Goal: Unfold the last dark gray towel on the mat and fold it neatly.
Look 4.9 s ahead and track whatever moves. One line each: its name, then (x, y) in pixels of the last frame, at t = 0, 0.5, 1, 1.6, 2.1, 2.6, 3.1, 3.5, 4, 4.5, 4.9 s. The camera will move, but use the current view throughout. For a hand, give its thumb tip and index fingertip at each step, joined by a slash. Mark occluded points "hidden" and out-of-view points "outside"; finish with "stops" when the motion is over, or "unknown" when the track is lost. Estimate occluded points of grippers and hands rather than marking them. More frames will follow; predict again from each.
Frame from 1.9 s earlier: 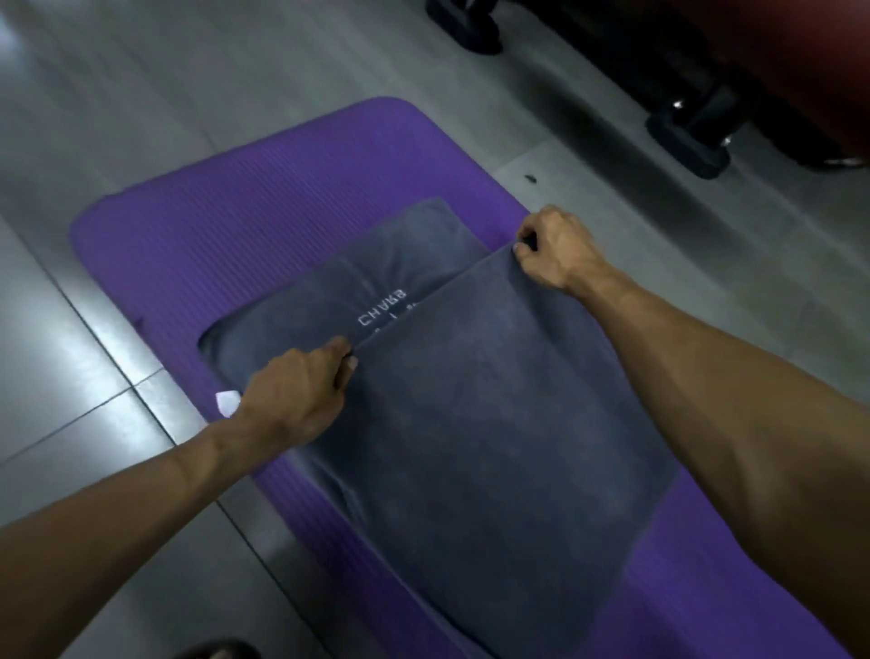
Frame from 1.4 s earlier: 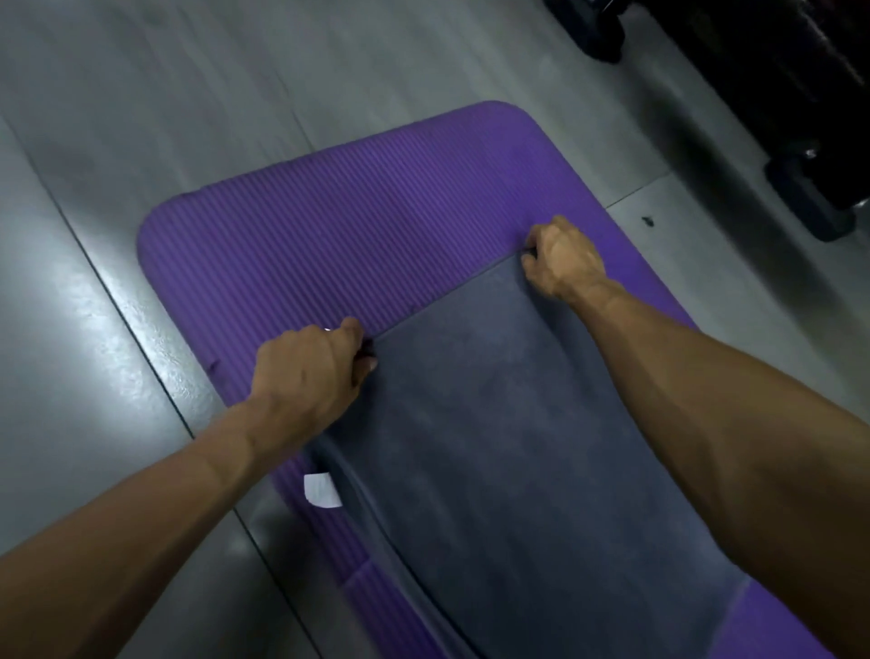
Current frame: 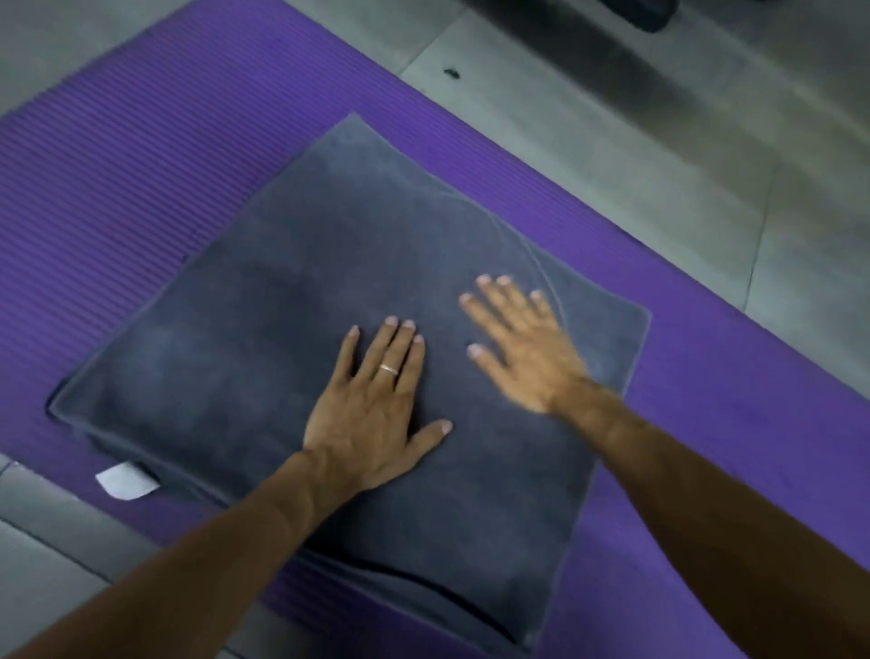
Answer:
dark gray towel: (367, 367) (400, 375) (461, 413) (465, 427) (447, 411) (427, 390) (345, 347) (293, 347) (299, 320) stops
left hand: (444, 419)/(408, 344) (532, 540)/(507, 459) outside/(524, 631) (432, 625)/(471, 653) (454, 577)/(451, 567) (375, 561)/(412, 561) (162, 431)/(155, 428) (76, 385)/(66, 381) (188, 412)/(141, 346) (249, 331)/(214, 277) (244, 344)/(182, 268)
right hand: (474, 346)/(472, 296) (582, 383)/(575, 332) (599, 456)/(576, 410) (518, 542)/(513, 542) (530, 531)/(514, 522) (599, 368)/(588, 363) (421, 190)/(425, 193) (305, 155)/(307, 158) (218, 298)/(203, 242) (266, 280)/(247, 227) (296, 194)/(314, 137)

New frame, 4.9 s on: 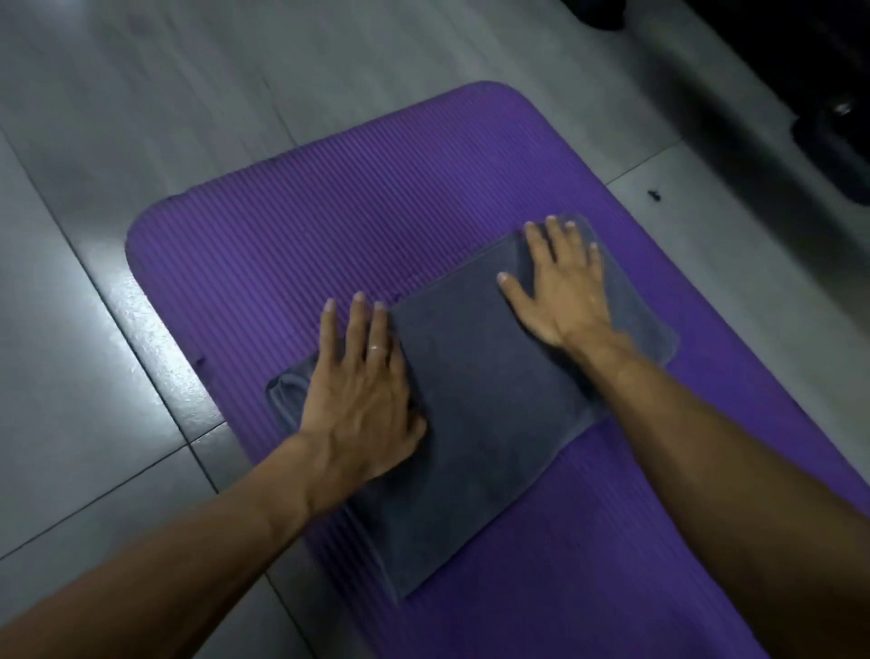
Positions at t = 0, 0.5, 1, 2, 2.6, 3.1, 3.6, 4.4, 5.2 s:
dark gray towel: (469, 387) (470, 373) (485, 373) (655, 550) (612, 485) (636, 486) (630, 476) (661, 507) (725, 635)
left hand: (432, 393)/(405, 310) (513, 474)/(504, 412) (511, 466)/(504, 436) (561, 609)/(526, 539) (532, 422)/(505, 390) (594, 505)/(586, 431) (582, 502)/(570, 409) (531, 482)/(520, 452) (740, 619)/(727, 583)
right hand: (504, 271)/(532, 226) (618, 349)/(630, 314) (566, 458)/(576, 374) (810, 611)/(801, 622) (762, 461)/(750, 442) (695, 446)/(704, 421) (757, 464)/(781, 427) (529, 515)/(533, 450) (808, 613)/(792, 581)

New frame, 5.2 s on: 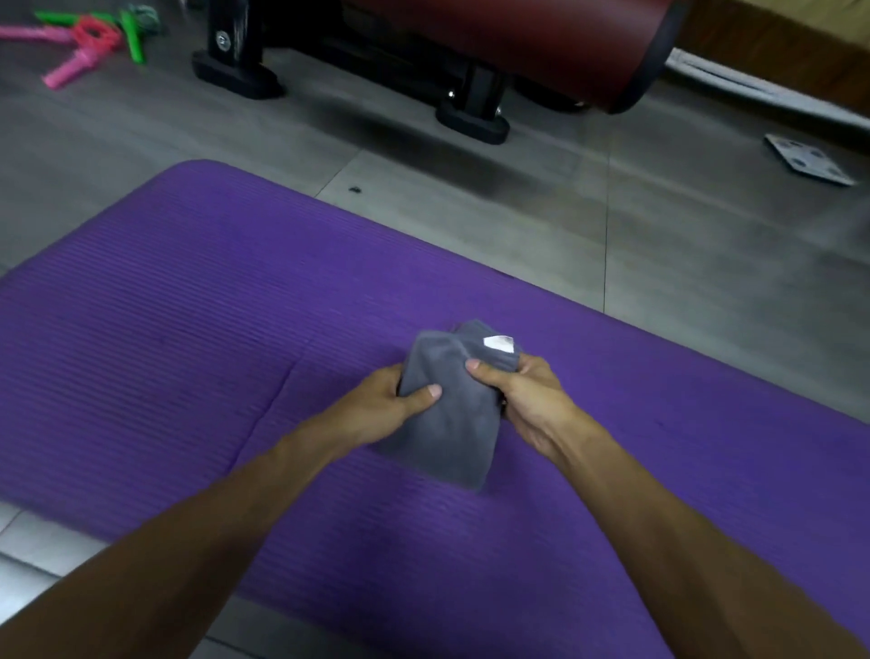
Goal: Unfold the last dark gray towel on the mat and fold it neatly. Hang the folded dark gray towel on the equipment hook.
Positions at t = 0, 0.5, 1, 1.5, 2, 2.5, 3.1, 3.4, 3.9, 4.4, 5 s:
dark gray towel: (449, 405) (474, 385) (479, 385) (475, 384) (476, 363) (505, 355) hidden hidden hidden hidden hidden
left hand: (444, 388)/(446, 379) (448, 398)/(435, 348) (453, 455)/(464, 418) (455, 465)/(464, 415) (471, 410)/(470, 379) (448, 348)/(425, 338) unknown
right hand: (467, 359)/(463, 351) (497, 338)/(503, 330) (455, 386)/(426, 376) (479, 391)/(454, 367) (505, 419)/(482, 354) (530, 370)/(554, 350) unknown

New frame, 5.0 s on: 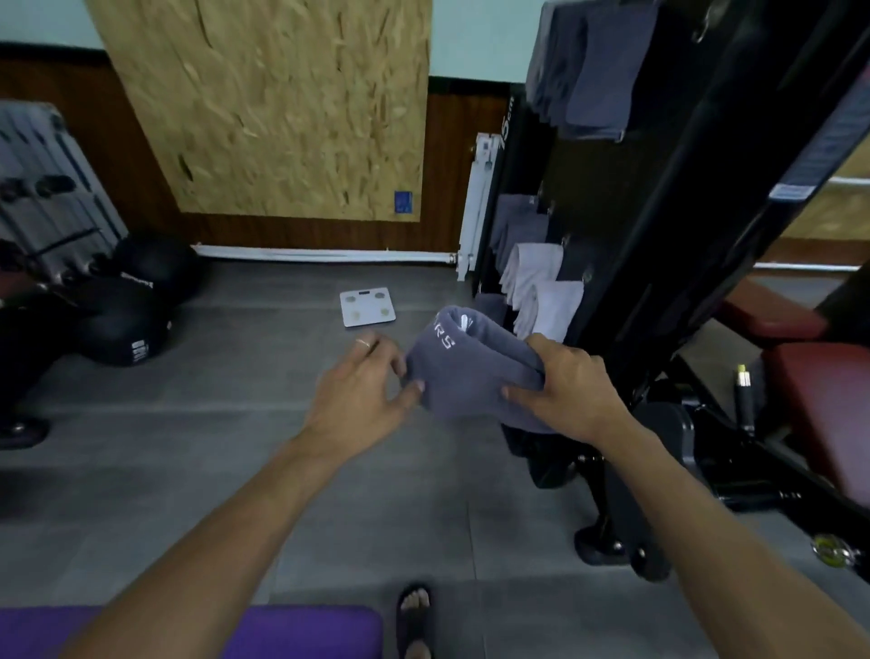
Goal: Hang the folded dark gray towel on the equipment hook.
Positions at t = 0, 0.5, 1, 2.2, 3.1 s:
dark gray towel: (478, 370) (528, 223) (632, 135) (650, 93) (636, 88)
left hand: (417, 385)/(396, 374) (536, 204)/(541, 184) (641, 83)/(641, 90) (693, 48)/(695, 47) (693, 54)/(679, 48)
right hand: (505, 387)/(529, 370) (549, 219)/(560, 182) (661, 108)/(663, 104) (691, 65)/(701, 53) (642, 93)/(679, 68)

